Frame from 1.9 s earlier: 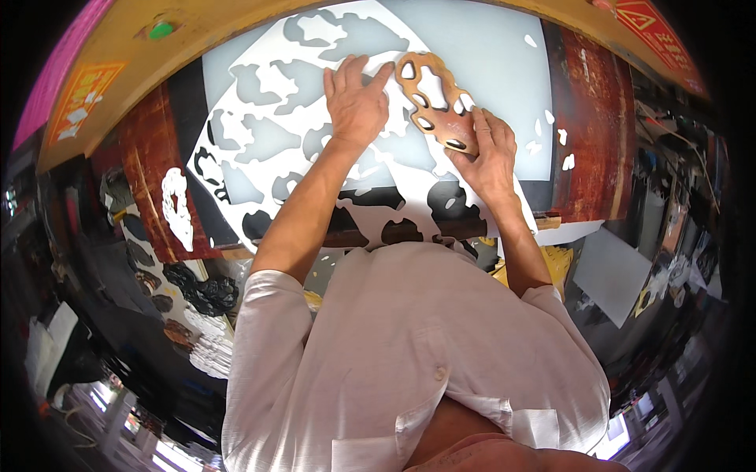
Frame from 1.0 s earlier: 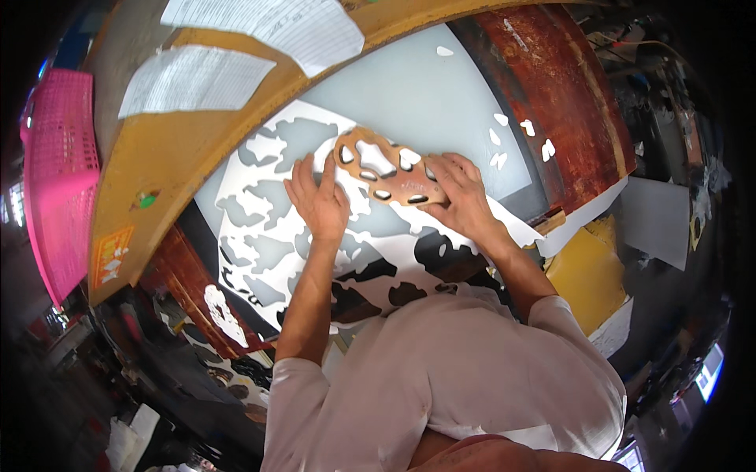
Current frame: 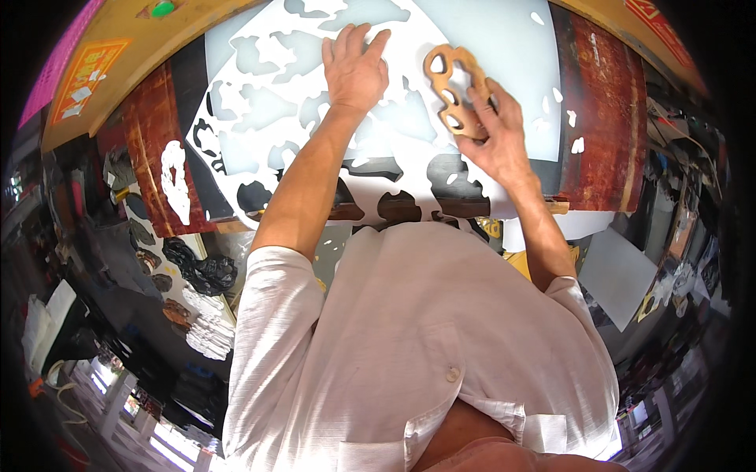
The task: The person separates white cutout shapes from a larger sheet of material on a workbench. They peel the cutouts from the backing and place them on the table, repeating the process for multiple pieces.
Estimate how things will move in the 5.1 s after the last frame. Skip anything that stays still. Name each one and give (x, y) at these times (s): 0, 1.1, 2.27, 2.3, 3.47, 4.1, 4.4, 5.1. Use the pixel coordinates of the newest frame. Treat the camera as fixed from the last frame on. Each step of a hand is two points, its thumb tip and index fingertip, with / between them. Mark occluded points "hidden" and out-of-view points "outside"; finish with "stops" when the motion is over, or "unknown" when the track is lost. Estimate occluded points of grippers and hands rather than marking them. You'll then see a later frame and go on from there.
brown metal cutting die: (459, 94) (476, 113) (474, 73) stops
large white perforated sheet: (331, 118) (337, 107) (379, 116) (381, 115) (371, 112) (368, 102) (368, 107) (369, 112)
sliding press table with pale cutting board: (384, 94) (384, 94) (384, 94) (384, 94) (384, 94) (391, 73) (389, 77) (387, 83)
left hand: (379, 60)/(387, 35) (384, 79)/(402, 64) (369, 50)/(367, 28) (368, 50)/(365, 29) (374, 169)/(368, 170) (374, 165)/(367, 166) (375, 164)/(369, 165) (372, 156)/(366, 157)
right hand: (464, 135)/(469, 90) (473, 164)/(499, 138) (531, 117)/(532, 112) (531, 117)/(533, 111) (537, 114)/(537, 105) (570, 8)/(554, 17) (562, 13)/(573, 19) (597, 72)/(598, 66)

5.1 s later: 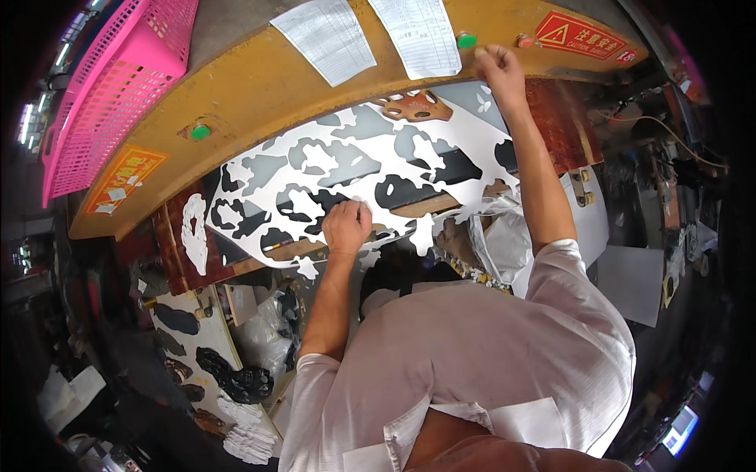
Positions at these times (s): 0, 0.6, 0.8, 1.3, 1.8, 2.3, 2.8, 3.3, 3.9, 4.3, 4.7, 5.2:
brown metal cutting die: (413, 107) hidden hidden hidden (420, 164) (433, 123) (563, 130) (522, 157) (553, 136) (561, 140) (540, 133) (542, 146)
large white perforated sheet: (354, 183) (365, 192) (368, 196) (375, 196) (353, 229) (355, 205) (370, 198) (354, 200) stops
white cutout piece: hidden hidden hidden hidden hidden hidden (564, 137) (488, 150) (376, 199) (381, 190) (384, 191) (387, 203)
sliding press table with pale cutting board: (360, 153) (380, 171) (379, 173) (377, 172) (379, 195) (365, 172) (372, 171) stops
left hand: (362, 205)/(358, 209) (361, 197)/(356, 198) (361, 198)/(355, 200) (357, 199)/(352, 203) (417, 229)/(416, 227) (416, 216)/(416, 208) (427, 194)/(424, 184) (464, 162)/(458, 161) (341, 222)/(346, 230) (341, 198)/(345, 199) (345, 198)/(349, 189) (350, 213)/(361, 206)
right hand: (478, 51)/(482, 50) (507, 129)/(498, 135) (487, 175)/(489, 171) (482, 175)/(484, 171) (445, 197)/(449, 165) (444, 114)/(431, 114) (586, 131)/(558, 117) (549, 151)/(519, 145) (582, 139)/(549, 127) (580, 130)/(563, 130) (529, 146)/(535, 129) (424, 149)/(416, 157)

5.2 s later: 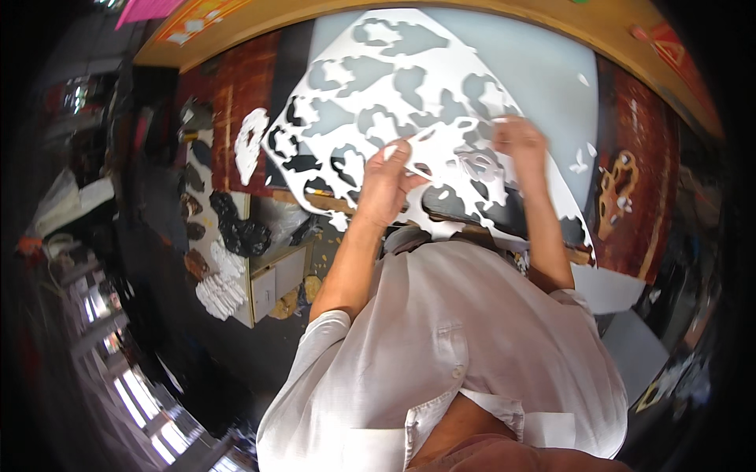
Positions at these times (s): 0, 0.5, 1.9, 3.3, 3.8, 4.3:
large white perforated sheet: (402, 124) (410, 134) (415, 135) (417, 131) (422, 139) (426, 142)
white cutout piece: (446, 151) (242, 117) (245, 138) (243, 141) (249, 141) (256, 148)
left hand: (407, 144)/(421, 140) (238, 128)/(245, 115) (258, 156)/(249, 146) (233, 149)/(235, 141) (267, 154)/(259, 143) (435, 191)/(435, 170)
right hand: (508, 121)/(497, 123) (500, 150)/(508, 128) (518, 143)/(525, 126) (492, 149)/(500, 129) (584, 185)/(603, 175) (609, 198)/(621, 190)

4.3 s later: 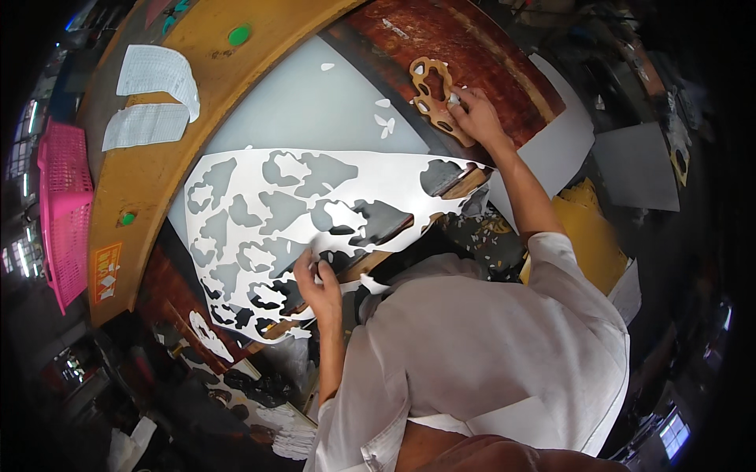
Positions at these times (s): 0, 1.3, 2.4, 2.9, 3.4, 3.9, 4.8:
brown metal cutting die: (439, 100) (445, 100) (492, 91) (467, 91) (551, 141) (508, 96) (479, 67)
large white perforated sheet: (295, 230) (296, 225) (296, 224) (287, 230) (287, 230) (287, 230) (274, 238)
left hand: (322, 264)/(308, 250) (336, 230)/(325, 222) (327, 228)/(317, 221) (383, 174)/(354, 159) (399, 76)/(370, 59) (393, 180)/(380, 161) (243, 310)/(247, 314)
right hand: (450, 108)/(453, 88) (456, 109)/(459, 85) (521, 79)/(485, 73) (488, 74)/(469, 80) (575, 143)/(563, 122) (509, 99)/(508, 83) (254, 170)/(257, 141)

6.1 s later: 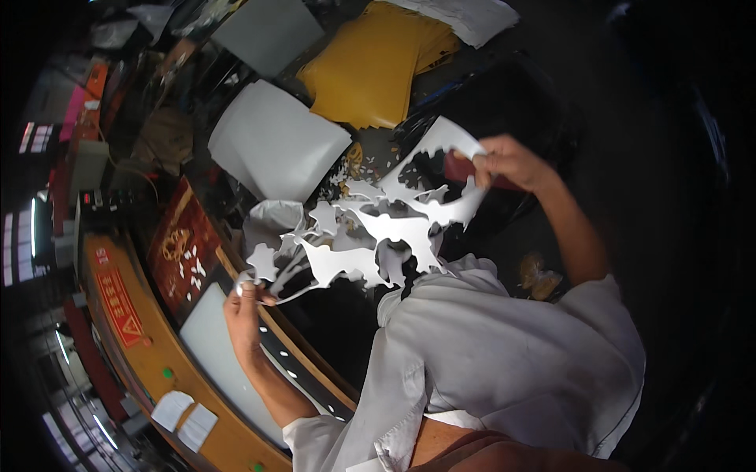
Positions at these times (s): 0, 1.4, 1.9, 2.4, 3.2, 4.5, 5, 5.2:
large white perforated sheet: (378, 230) (570, 91) (626, 159) (521, 28) (457, 0) stops
left hand: (245, 278)/(261, 285) outside outside outside (357, 113)/(354, 116) (350, 277)/(356, 274) (423, 306)/(422, 300) (460, 249)/(465, 243)

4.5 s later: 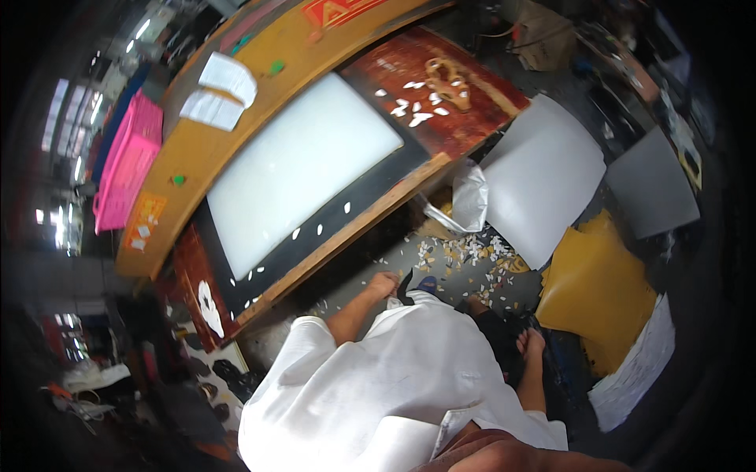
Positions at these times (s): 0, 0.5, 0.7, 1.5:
left hand: (397, 279)/(399, 283) (363, 342)/(369, 342) (414, 381)/(418, 384) (405, 429)/(409, 425)
right hand: (528, 328)/(526, 332) (434, 258)/(433, 259) (388, 273)/(382, 273) (262, 414)/(262, 410)

